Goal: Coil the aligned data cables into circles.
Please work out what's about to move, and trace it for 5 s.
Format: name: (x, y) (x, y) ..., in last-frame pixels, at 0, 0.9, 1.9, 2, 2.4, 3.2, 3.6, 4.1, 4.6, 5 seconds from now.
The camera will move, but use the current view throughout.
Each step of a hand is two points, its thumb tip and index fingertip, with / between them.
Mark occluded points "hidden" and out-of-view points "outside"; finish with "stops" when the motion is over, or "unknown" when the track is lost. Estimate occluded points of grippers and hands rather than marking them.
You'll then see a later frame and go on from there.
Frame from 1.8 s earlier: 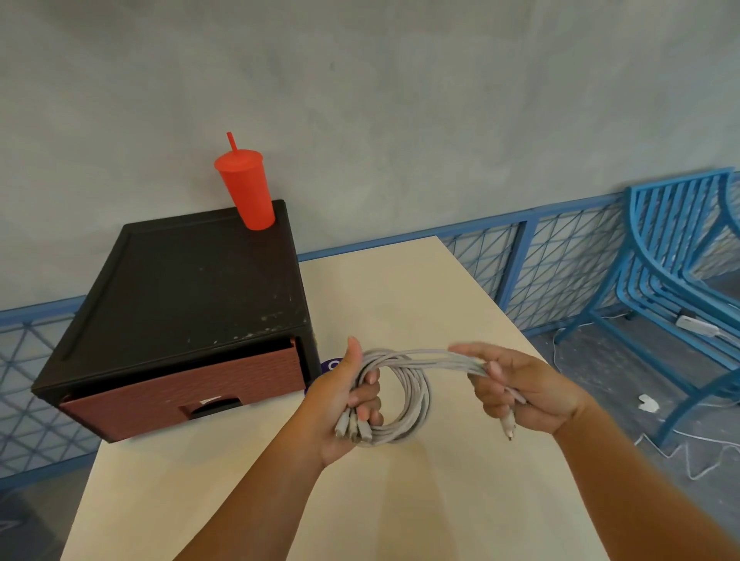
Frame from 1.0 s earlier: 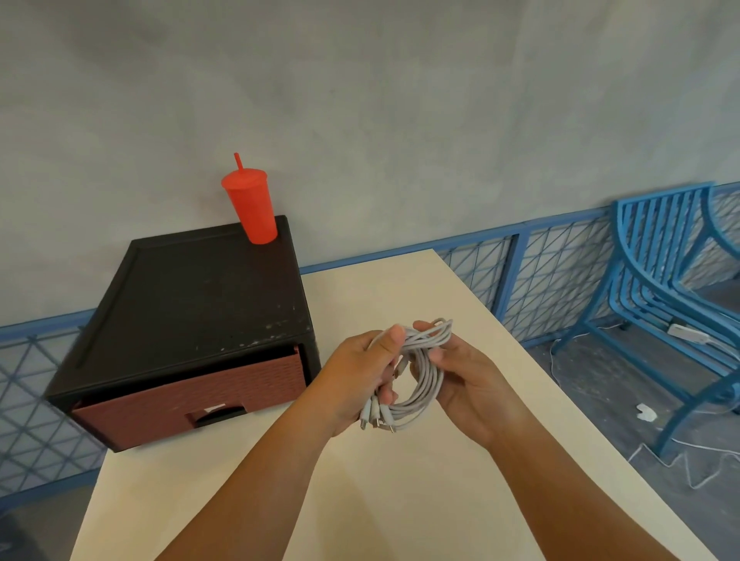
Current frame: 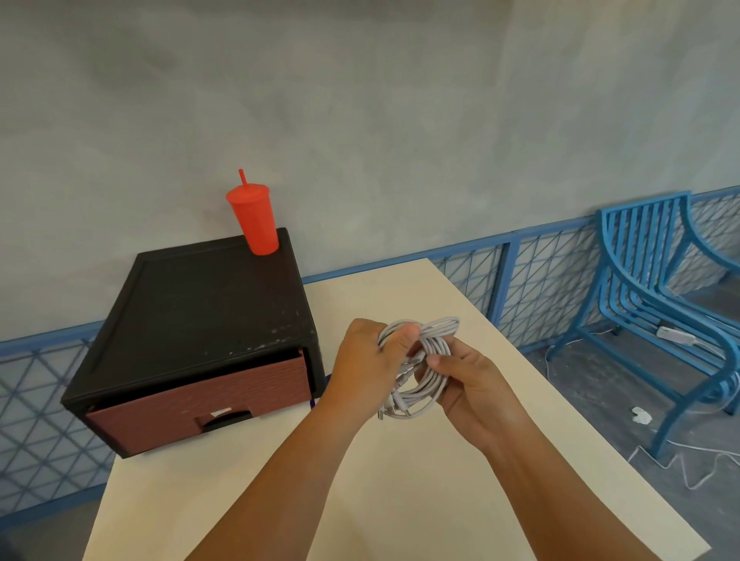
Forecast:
bundle of grey data cables: (416, 368) (408, 387) (400, 402) (398, 403) (394, 402) (381, 414) (368, 410) (369, 406) (358, 392) (381, 416)
left hand: (416, 316)/(418, 345) (404, 373)/(417, 377) (399, 428)/(404, 411) (393, 425)/(403, 409) (384, 422)/(400, 402) (373, 435)/(394, 404) (354, 430)/(374, 412) (368, 403)/(374, 396) (344, 383)/(336, 379) (368, 419)/(363, 413)
right hand: (424, 362)/(411, 337) (410, 368)/(395, 344) (406, 384)/(400, 373) (404, 384)/(399, 372) (402, 392)/(378, 374) (387, 410)/(361, 390) (370, 405)/(351, 390) (375, 393)/(373, 382) (390, 413)/(376, 402) (399, 493)/(378, 437)

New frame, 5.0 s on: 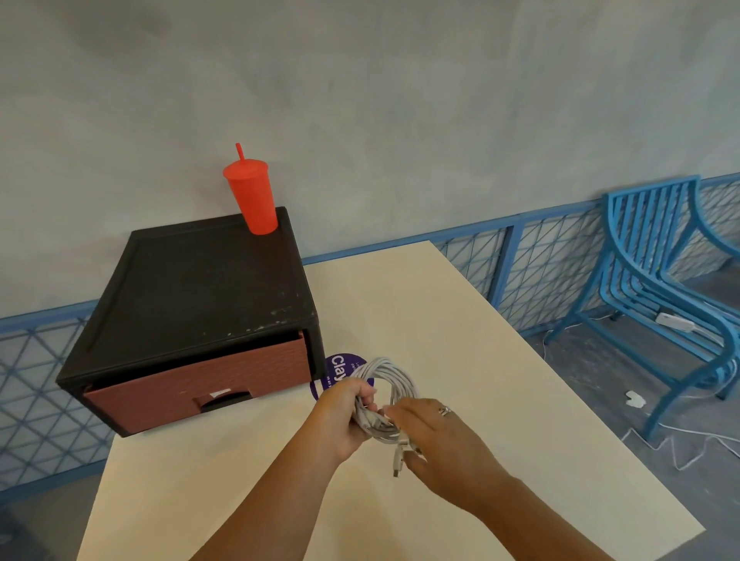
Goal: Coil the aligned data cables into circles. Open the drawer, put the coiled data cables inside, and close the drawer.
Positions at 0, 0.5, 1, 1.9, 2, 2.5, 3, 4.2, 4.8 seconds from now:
bundle of grey data cables: (384, 400) (421, 445) (424, 451) (426, 445) (426, 445) (426, 445) (426, 445) (426, 445) (421, 449)
reddish-brown plastic drawer: (202, 383) (202, 383) (202, 383) (222, 381) (224, 381) (231, 384) (229, 415) (236, 482) (235, 468)
left hand: (371, 403)/(366, 397) (421, 452)/(412, 430) (393, 444)/(382, 417) (183, 365)/(192, 329) (180, 363)/(191, 327) (194, 367)/(190, 328) (201, 379)/(188, 331) (205, 386)/(182, 333) (320, 420)/(305, 367)
right hand: (401, 476)/(381, 421) (443, 469)/(419, 447) (449, 438)/(421, 429) (213, 390)/(213, 387) (213, 385)/(211, 381) (214, 393)/(211, 390) (202, 473)/(199, 470) outside (430, 473)/(435, 448)

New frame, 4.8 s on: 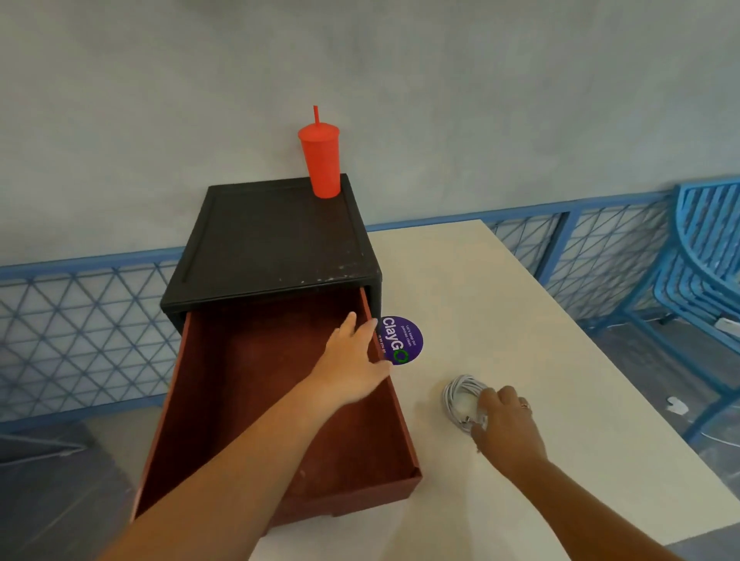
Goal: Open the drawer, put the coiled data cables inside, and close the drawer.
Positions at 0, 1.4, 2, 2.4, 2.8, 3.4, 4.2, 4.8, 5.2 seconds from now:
bundle of grey data cables: (468, 404) (333, 351) (282, 346) (289, 326) (289, 329) (272, 321) stops
reddish-brown plastic drawer: (283, 405) (283, 405) (283, 405) (283, 405) (283, 405) (283, 405) (294, 406) (294, 387) (294, 368)
left hand: (387, 359)/(373, 313) (305, 345)/(313, 334) (271, 343)/(268, 339) (277, 324)/(268, 323) (276, 329)/(269, 324) (272, 365)/(259, 341) (257, 533)/(227, 491) (265, 476)/(189, 398) (269, 422)/(209, 352)
right hand: (478, 422)/(484, 402) (355, 345)/(347, 333) (299, 341)/(302, 338) (302, 324)/(304, 327) (303, 333)/(309, 331) (306, 345)/(313, 323) (317, 493)/(343, 404) (320, 454)/(370, 359) (320, 402)/(355, 321)

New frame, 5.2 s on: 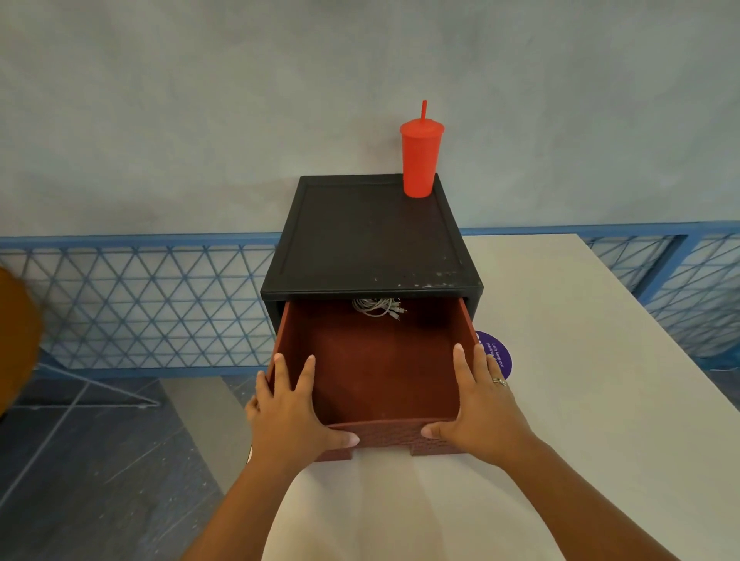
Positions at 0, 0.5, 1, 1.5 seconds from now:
reddish-brown plastic drawer: (377, 372) (379, 352) (377, 342) (375, 334)
left hand: (360, 430)/(307, 347) (359, 366)/(317, 291) (347, 339)/(326, 280) (312, 325)/(312, 291)
right hand: (415, 419)/(458, 337) (408, 356)/(435, 293) (406, 327)/(422, 277) (445, 350)/(434, 296)

